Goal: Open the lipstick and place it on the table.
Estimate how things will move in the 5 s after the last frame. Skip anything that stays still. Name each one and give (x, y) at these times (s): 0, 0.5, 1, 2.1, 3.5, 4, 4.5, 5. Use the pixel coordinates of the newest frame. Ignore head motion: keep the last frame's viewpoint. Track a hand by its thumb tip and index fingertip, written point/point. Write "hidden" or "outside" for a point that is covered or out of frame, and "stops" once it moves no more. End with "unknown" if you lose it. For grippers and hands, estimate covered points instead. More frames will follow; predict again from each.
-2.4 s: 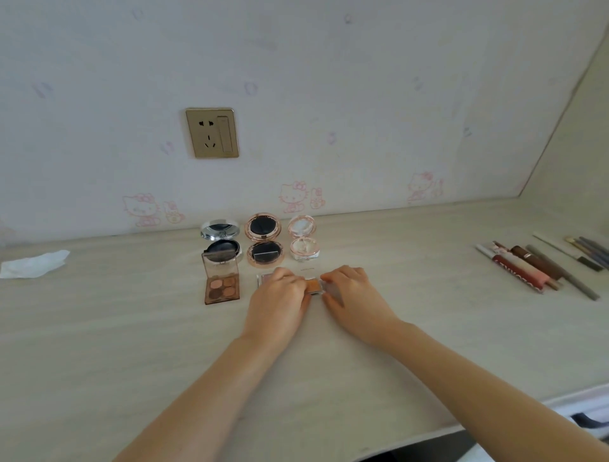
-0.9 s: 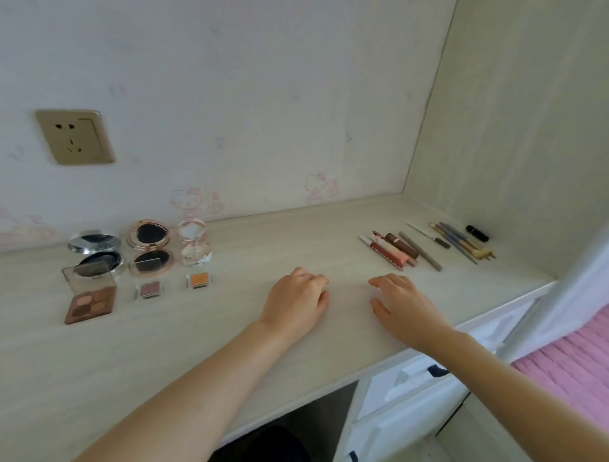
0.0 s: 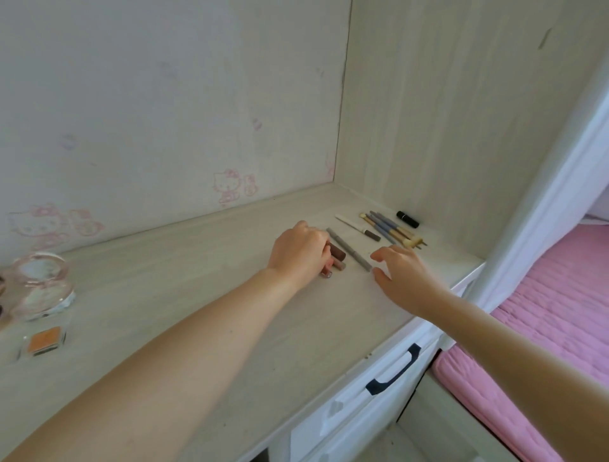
brown and rose-gold lipstick: (331, 248) (331, 248) (328, 225) (122, 350) outside outside outside outside
brown lipstick cap: (339, 253) (339, 253) (340, 241) (121, 342) outside outside outside outside
left hand: (324, 242)/(326, 246) (326, 230)/(309, 242) (331, 217)/(325, 216) (109, 390)/(101, 366) outside outside outside outside
right hand: (373, 266)/(371, 251) (341, 250)/(345, 247) (349, 249)/(348, 245) (147, 306)/(147, 314) outside outside outside outside

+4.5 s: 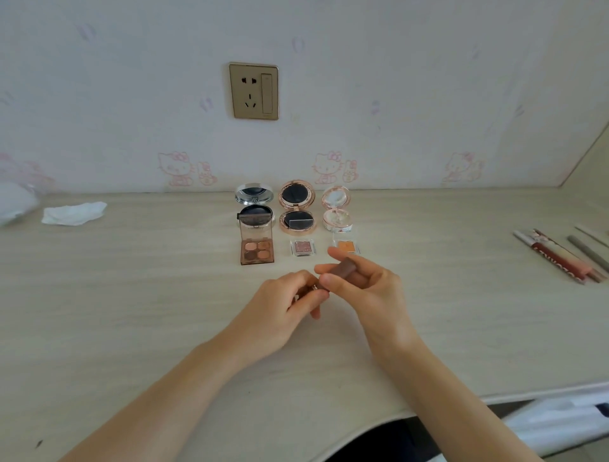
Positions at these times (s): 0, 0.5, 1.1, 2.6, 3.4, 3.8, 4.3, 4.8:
brown and rose-gold lipstick: (312, 289) (311, 286) (314, 289) (407, 215) (374, 205) stops
brown lipstick cap: (341, 271) (332, 269) (352, 260) (430, 226) (390, 211) (383, 210) stops
left hand: (326, 288)/(323, 301) (330, 281)/(334, 273) (332, 297)/(316, 285) (415, 215)/(411, 213) (372, 208)/(370, 205) (373, 206)/(370, 200) (375, 192)/(374, 178) (505, 247)/(503, 236)
right hand: (323, 277)/(328, 252) (323, 277)/(315, 253) (346, 261)/(336, 245) (427, 229)/(426, 217) (388, 220)/(386, 207) (383, 218)/(383, 202) (435, 228)/(432, 213) (565, 270)/(556, 252)

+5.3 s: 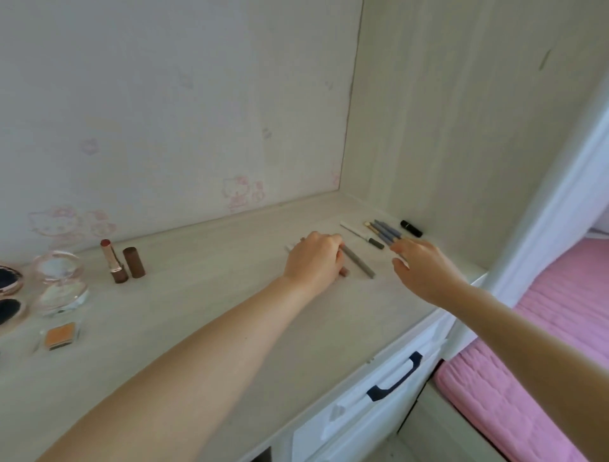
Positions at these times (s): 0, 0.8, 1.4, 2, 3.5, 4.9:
black lipstick: (405, 225) (404, 223) (397, 203) (312, 212) outside outside
black lipstick cap: (417, 232) (413, 229) (407, 212) (325, 215) outside outside
left hand: (339, 246)/(341, 246) (398, 222)/(398, 222) (398, 202)/(394, 200) (311, 213)/(312, 211) outside/(9, 395) outside
right hand: (395, 257)/(391, 248) (416, 230)/(421, 232) (411, 215)/(410, 212) (339, 217)/(334, 208) outside (34, 370)/(13, 360)

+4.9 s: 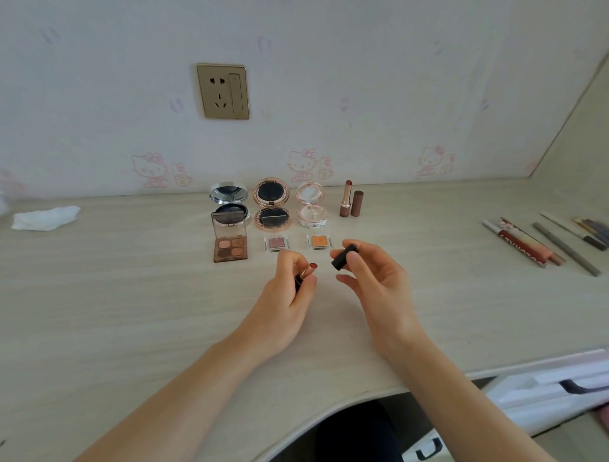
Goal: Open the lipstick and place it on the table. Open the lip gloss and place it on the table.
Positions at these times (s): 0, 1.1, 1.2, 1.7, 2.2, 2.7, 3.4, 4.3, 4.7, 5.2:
black lipstick: (304, 274) (365, 233) (366, 225) (358, 228) (353, 219) (351, 212) hidden (352, 215) stops
black lipstick cap: (344, 257) (388, 235) (384, 231) (372, 229) (364, 217) stops
left hand: (313, 273)/(309, 273) (367, 232)/(367, 228) (366, 223)/(367, 220) (355, 224)/(356, 223) (345, 215)/(349, 216) (348, 216)/(347, 218) (369, 218)/(368, 216) (488, 250)/(488, 238) (513, 226)/(497, 217) (514, 230)/(498, 217)
right hand: (351, 255)/(343, 245) (384, 239)/(385, 223) (383, 235)/(380, 223) (374, 233)/(370, 220) (366, 223)/(364, 211) (364, 222)/(365, 209) (422, 236)/(421, 220) (561, 254)/(552, 244) (542, 246)/(543, 241) (537, 249)/(549, 245)

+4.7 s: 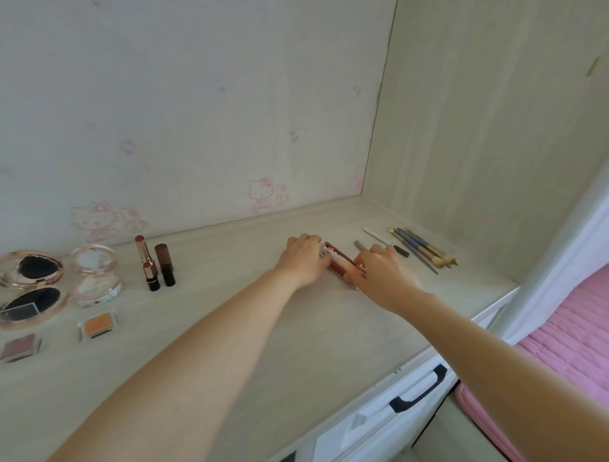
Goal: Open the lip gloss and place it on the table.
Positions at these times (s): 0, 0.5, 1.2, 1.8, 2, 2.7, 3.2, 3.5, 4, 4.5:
pink lip gloss with white bunny cap: (342, 262) (341, 260) (341, 258) (335, 247) (315, 248) (96, 323) outside outside outside outside
left hand: (327, 252)/(318, 243) (332, 254)/(322, 243) (332, 241)/(320, 236) (320, 232)/(316, 232) (296, 237)/(299, 237) (94, 328)/(116, 324) outside outside outside outside
right hand: (349, 269)/(354, 262) (349, 271)/(358, 265) (347, 279)/(350, 271) (341, 258)/(350, 248) (321, 257)/(330, 257) (72, 349)/(101, 347) outside outside outside outside/(2, 356)

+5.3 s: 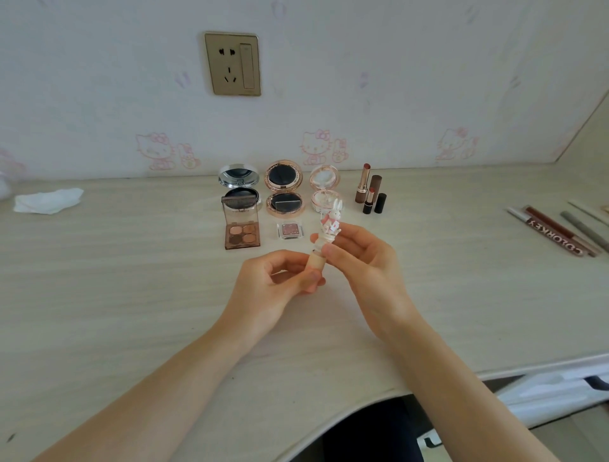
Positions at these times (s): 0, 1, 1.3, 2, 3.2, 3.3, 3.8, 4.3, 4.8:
pink lip gloss with white bunny cap: (321, 250) (323, 251) (323, 252) (326, 247) (401, 240) (395, 240) (378, 238) (371, 238) (371, 236)
left hand: (317, 274)/(318, 266) (317, 275)/(320, 267) (321, 275)/(322, 268) (321, 271)/(315, 260) (406, 276)/(415, 273) (403, 273)/(410, 270) (392, 262)/(399, 260) (389, 266)/(394, 266) (389, 266)/(396, 258)
right hand: (321, 249)/(324, 228) (325, 247)/(324, 235) (326, 241)/(336, 226) (331, 230)/(338, 209) (400, 225)/(394, 217) (393, 225)/(387, 220) (373, 228)/(370, 225) (361, 228)/(361, 221) (366, 227)/(365, 227)

